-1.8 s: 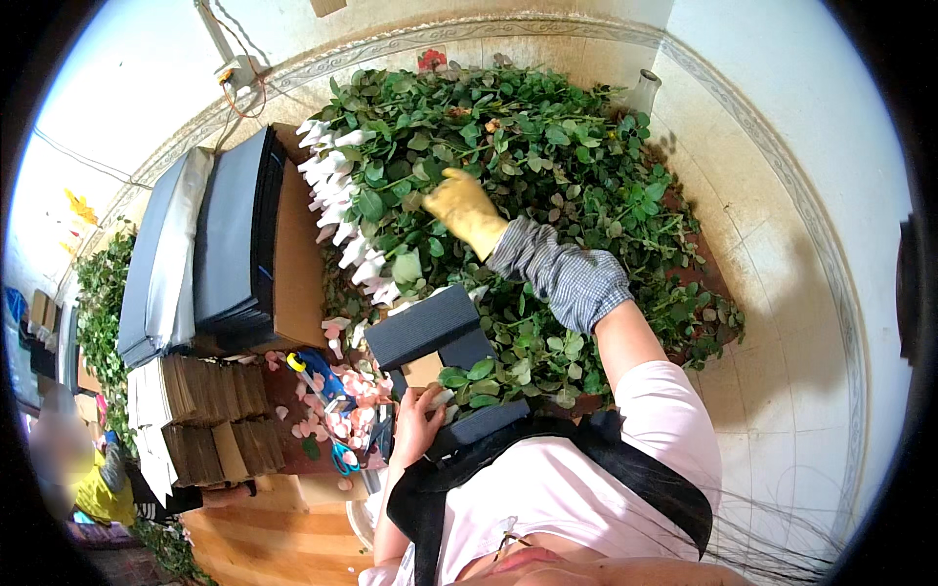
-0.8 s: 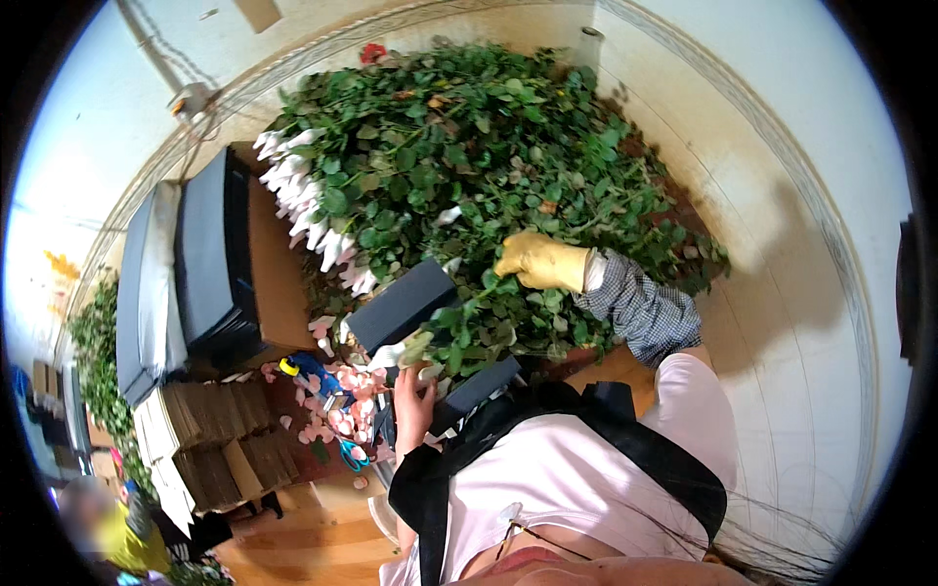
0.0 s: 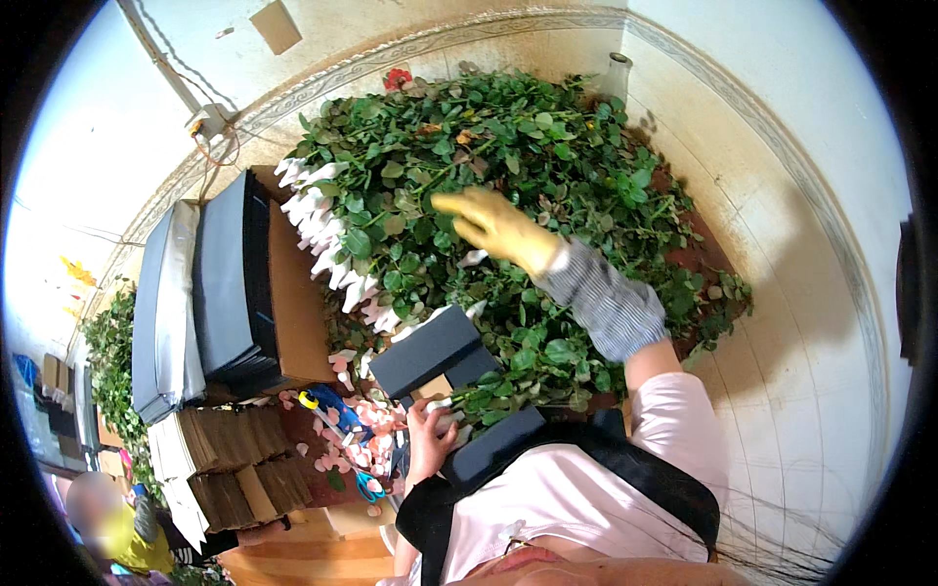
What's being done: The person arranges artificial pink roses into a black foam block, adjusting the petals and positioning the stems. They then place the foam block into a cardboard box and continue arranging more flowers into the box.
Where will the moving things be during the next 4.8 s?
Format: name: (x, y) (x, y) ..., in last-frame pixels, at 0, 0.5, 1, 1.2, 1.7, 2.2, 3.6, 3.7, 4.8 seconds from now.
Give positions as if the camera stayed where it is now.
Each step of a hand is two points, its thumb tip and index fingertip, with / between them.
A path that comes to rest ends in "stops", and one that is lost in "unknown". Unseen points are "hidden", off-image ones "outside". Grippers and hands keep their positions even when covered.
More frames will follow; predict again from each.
bunch of white-netted roses: hidden (427, 245) (495, 257) (495, 257) (489, 293) (507, 297) hidden hidden hidden
rose with white net sleeve: hidden hidden hidden hidden hidden (533, 197) (537, 214) (536, 215) (462, 282)
right hand: (459, 228)/(441, 203) (466, 221)/(455, 218) (538, 227)/(525, 217) (496, 229)/(484, 224) (506, 239)/(494, 228) (569, 202)/(570, 180) (551, 205)/(535, 194) (552, 205)/(535, 197) (472, 269)/(458, 270)

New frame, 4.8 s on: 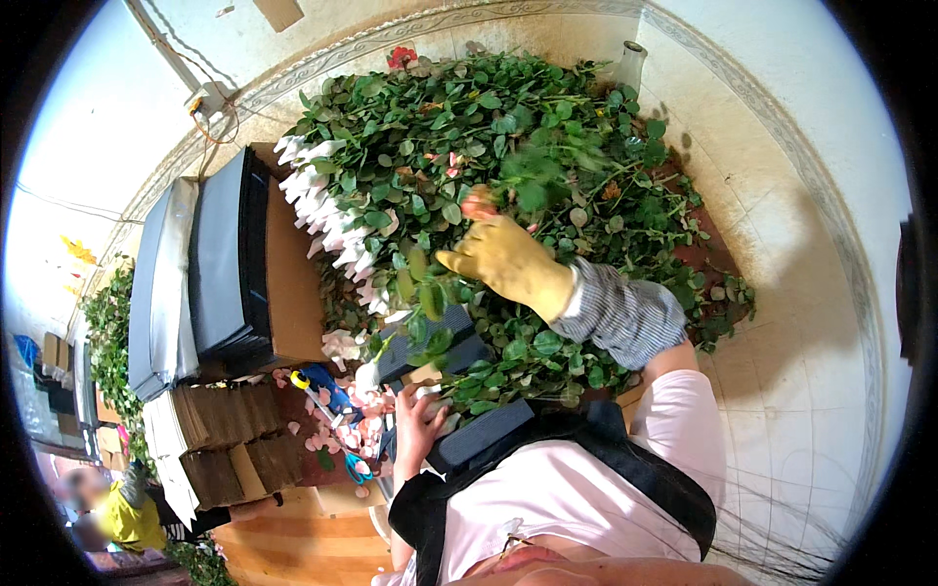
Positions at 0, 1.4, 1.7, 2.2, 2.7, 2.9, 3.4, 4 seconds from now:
rose with white net sleeve: (454, 268) (405, 164) (400, 156) hidden hidden hidden hidden hidden
rose with white net sleeve: hidden hidden hidden (413, 106) (454, 119) (559, 142) (573, 202) (559, 211)
right hand: (465, 255)/(450, 256) (440, 165)/(435, 154) (422, 151)/(421, 150) (428, 94)/(434, 59) (448, 128)/(436, 124) (571, 151)/(568, 132) (587, 203)/(578, 182) (575, 194)/(569, 173)

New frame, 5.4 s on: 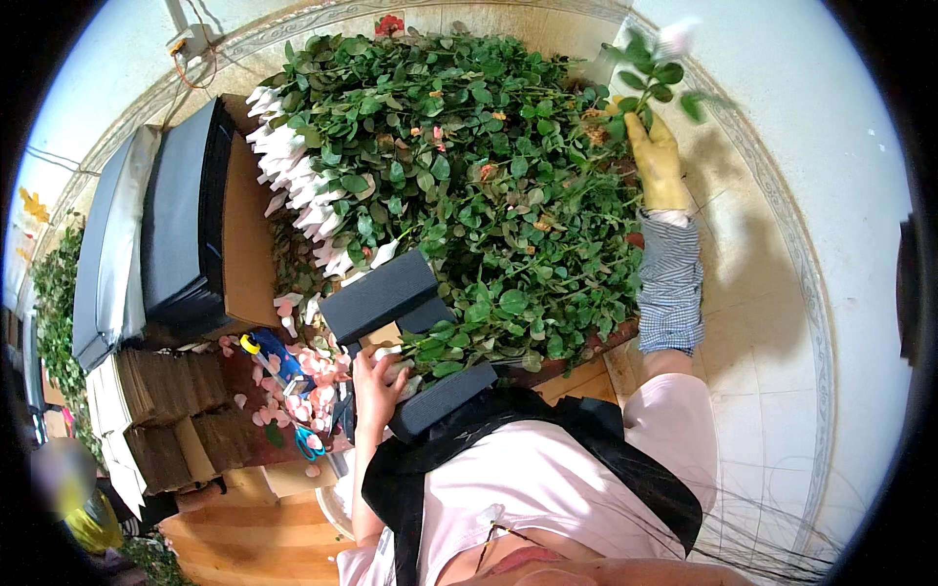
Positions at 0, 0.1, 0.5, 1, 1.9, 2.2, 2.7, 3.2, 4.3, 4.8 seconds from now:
netted rose with withered brown bloom: (623, 129) (608, 120) (464, 107) (236, 224) (263, 219) (290, 183) (593, 89) hidden hidden hidden
bunch of white-netted roses: hidden hidden hidden hidden hidden hidden hidden hidden (377, 117) (338, 135)
left hand: (405, 371)/(395, 358) (404, 371)/(394, 357) (413, 361)/(402, 349) (416, 351)/(403, 338) (409, 360)/(400, 347) (408, 359)/(397, 347) (403, 368)/(394, 356) (394, 376)/(383, 363) (403, 381)/(395, 367) (405, 377)/(395, 364)
right hand: (627, 113)/(618, 101) (627, 98)/(609, 87) (507, 112)/(493, 77) (261, 198)/(256, 158) (283, 205)/(266, 168) (333, 127)/(299, 113) (600, 70)/(592, 59) (505, 213)/(497, 194) (415, 121)/(386, 91) (381, 107)/(358, 99)

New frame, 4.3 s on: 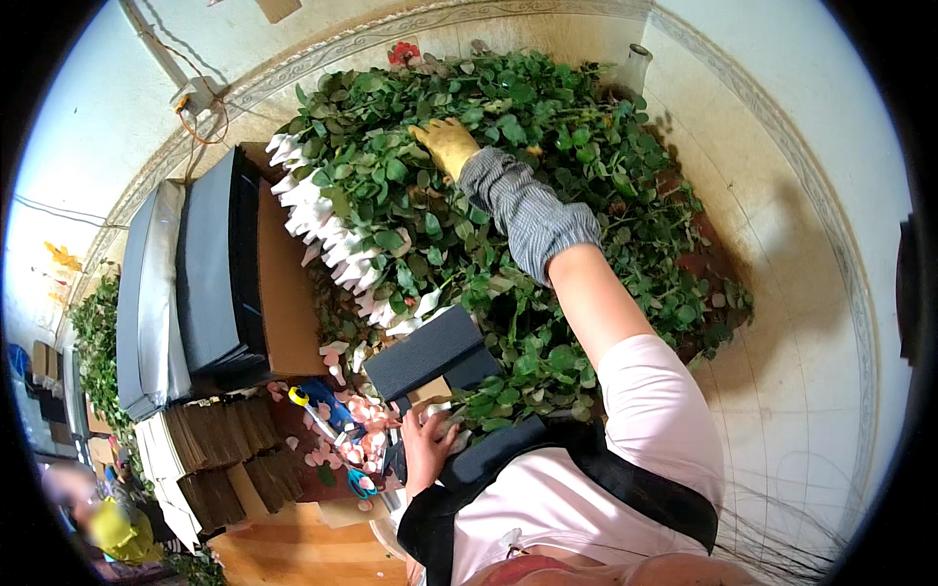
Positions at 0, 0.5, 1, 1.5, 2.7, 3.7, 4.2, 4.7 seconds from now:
pink rose with leafy stem: hidden hidden hidden hidden hidden (534, 200) (553, 172) (500, 363)
bunch of white-netted roses: (406, 155) (363, 191) (471, 208) (424, 184) hidden hidden hidden hidden
rose with white net sleeve: hidden hidden hidden hidden (570, 261) (567, 296) stops
white foam net sleeve: hidden hidden hidden hidden hidden (435, 158) (423, 301) (419, 387)
left hand: (453, 428)/(444, 416) (455, 425)/(444, 413) (457, 421)/(447, 409) (455, 421)/(445, 409) (447, 423)/(437, 411) (459, 419)/(449, 407) (459, 419)/(449, 407) (458, 421)/(435, 397)
right hand: (447, 156)/(412, 126) (406, 155)/(379, 150) (484, 162)/(455, 144) (466, 149)/(455, 140) (576, 230)/(561, 210) (567, 213)/(563, 185) (558, 200)/(563, 152) (549, 338)/(535, 332)

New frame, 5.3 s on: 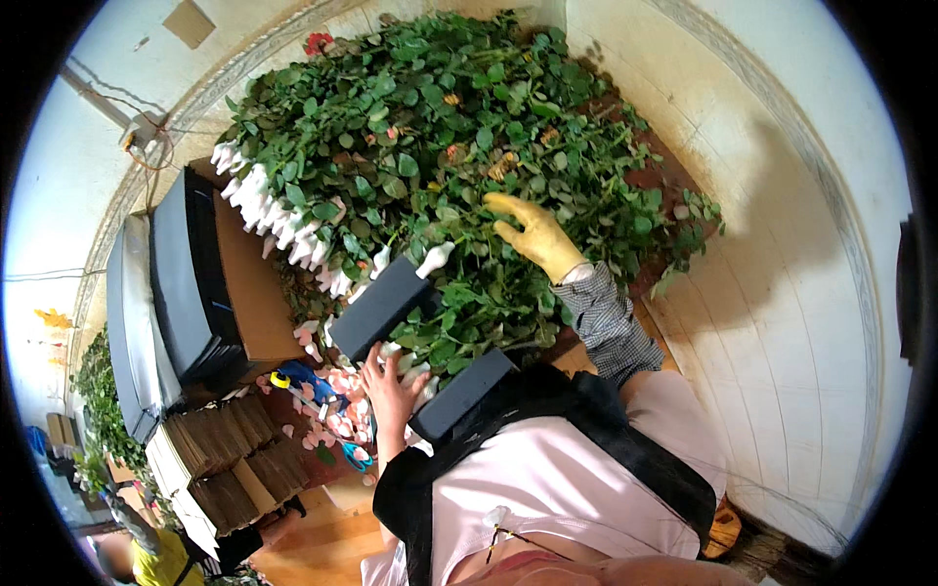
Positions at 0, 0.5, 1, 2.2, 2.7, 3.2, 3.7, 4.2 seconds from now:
pink rose with leafy stem: (457, 316) (457, 316) (457, 316) (457, 316) (453, 323) (449, 329) (444, 336) (454, 325)
pink rose with leafy stem: hidden hidden hidden (435, 248) (457, 303) (453, 315) (443, 310) (449, 293)
rose with white net sleeve: (495, 212) (472, 166) (479, 182) stops
white foam net sleeve: hidden hidden hidden (428, 389) (428, 389) (428, 389) (395, 401) hidden
white foam net sleeve: hidden hidden hidden (345, 333) (372, 345) stops
left hand: (426, 376)/(397, 353) (427, 376)/(403, 354) (427, 381)/(403, 358) (434, 372)/(404, 348) (415, 372)/(390, 352) (399, 388)/(380, 378) (375, 400)/(380, 398) (415, 370)/(413, 377)
right hand: (496, 229)/(490, 196) (494, 152)/(477, 135) (367, 120)/(347, 101) (488, 205)/(471, 210) (497, 293)/(486, 288) (446, 332)/(425, 311) (444, 367)/(438, 359) (457, 346)/(459, 340)

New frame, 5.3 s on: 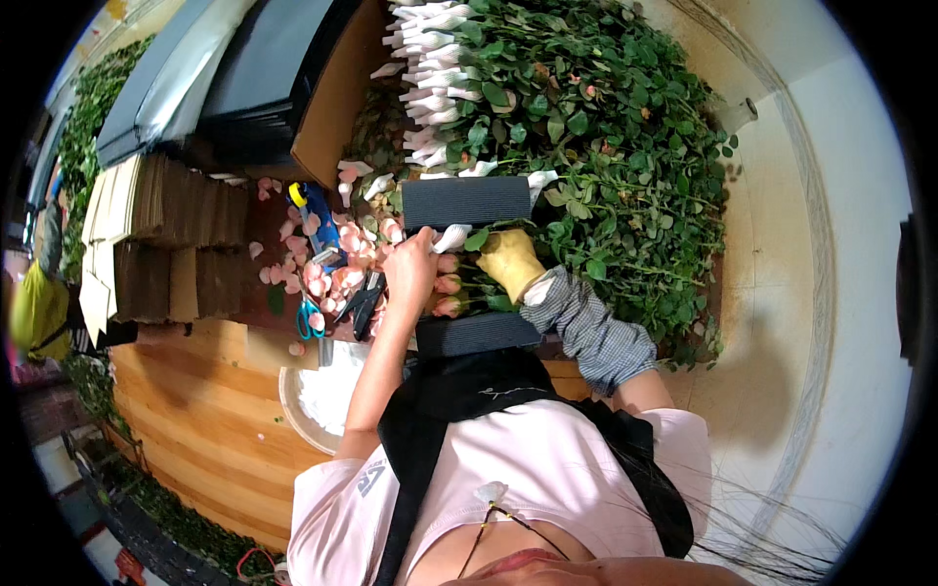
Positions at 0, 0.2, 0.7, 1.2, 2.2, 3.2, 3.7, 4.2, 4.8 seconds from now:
white foam net sleeve: (434, 246) (390, 249) hidden hidden hidden hidden hidden hidden hidden
white foam net sleeve: (453, 237) (453, 237) (453, 237) (412, 251) hidden hidden hidden hidden hidden
left hand: (435, 247)/(428, 242) (374, 250)/(373, 255) (405, 251)/(402, 254) (412, 264)/(410, 257) (381, 304)/(386, 310) (430, 296)/(430, 276) (439, 308)/(437, 288) (440, 256)/(419, 243) (442, 260)/(427, 247)
right hand: (480, 253)/(489, 249) (479, 246)/(484, 242) (487, 249)/(491, 239) (484, 243)/(490, 234) (489, 257)/(490, 242) (453, 314)/(462, 294) (458, 263)/(459, 252) (459, 269)/(465, 263) (455, 250)/(445, 236)

